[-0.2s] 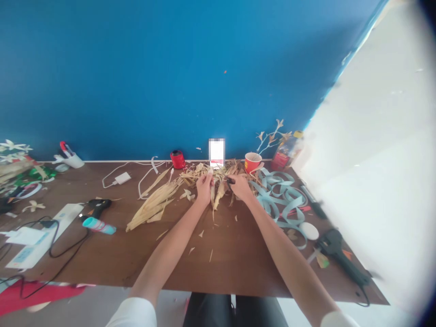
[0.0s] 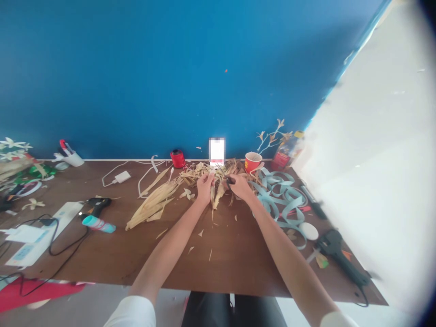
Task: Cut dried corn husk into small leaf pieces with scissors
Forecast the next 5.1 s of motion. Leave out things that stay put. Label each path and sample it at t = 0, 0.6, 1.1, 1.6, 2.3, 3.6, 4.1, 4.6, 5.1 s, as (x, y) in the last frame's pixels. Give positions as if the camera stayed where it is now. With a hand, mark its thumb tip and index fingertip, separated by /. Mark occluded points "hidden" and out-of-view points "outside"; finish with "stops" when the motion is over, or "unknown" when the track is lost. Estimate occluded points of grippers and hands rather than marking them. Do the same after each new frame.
black-handled scissors: (228, 179) (233, 173) (233, 171) (223, 180) (223, 180) (228, 182) (224, 181) stops
small dried corn husk piece: (213, 181) (222, 180) (222, 180) (213, 180) stops
left hand: (214, 174)/(214, 177) (223, 179)/(223, 181) (222, 179)/(222, 181) (214, 174)/(214, 176) (213, 174)/(213, 176) (215, 175)/(214, 179) (215, 175)/(214, 180) (215, 174)/(216, 179) (213, 174)/(214, 177)
right hand: (226, 183)/(224, 179) (227, 178)/(227, 170) (227, 176)/(228, 168) (226, 187)/(222, 180) (226, 187)/(223, 181) (234, 186)/(228, 186) (225, 186)/(221, 182) stops

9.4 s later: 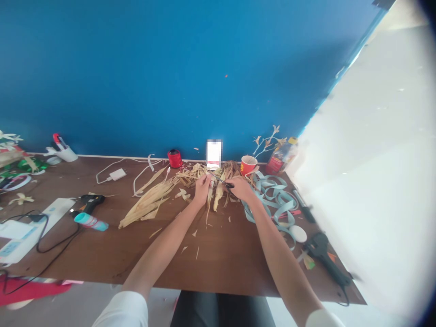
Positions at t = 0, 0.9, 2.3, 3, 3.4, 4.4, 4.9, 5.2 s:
black-handled scissors: (225, 183) (222, 183) (230, 177) (234, 173) (232, 177) (229, 178) stops
left hand: (211, 176)/(212, 182) (212, 176)/(211, 177) (215, 178)/(212, 179) (218, 180)/(217, 181) (219, 180)/(219, 181) (216, 183)/(218, 184) stops
right hand: (228, 187)/(224, 184) (222, 188)/(220, 182) (221, 182)/(221, 174) (227, 176)/(230, 170) (225, 180)/(225, 172) (225, 183)/(223, 173) (226, 184)/(221, 176) (226, 184)/(221, 176)

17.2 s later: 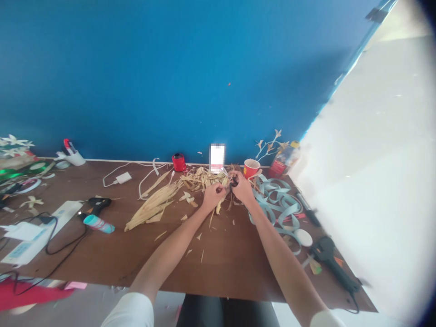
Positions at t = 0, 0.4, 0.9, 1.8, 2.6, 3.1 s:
small dried corn husk piece: (227, 185) (224, 185) (225, 185) (225, 185) (222, 184) (215, 183)
left hand: (223, 190)/(223, 193) (222, 188)/(223, 190) (224, 191)/(226, 193) (224, 191)/(225, 192) (222, 185)/(223, 189) (214, 184)/(214, 189)

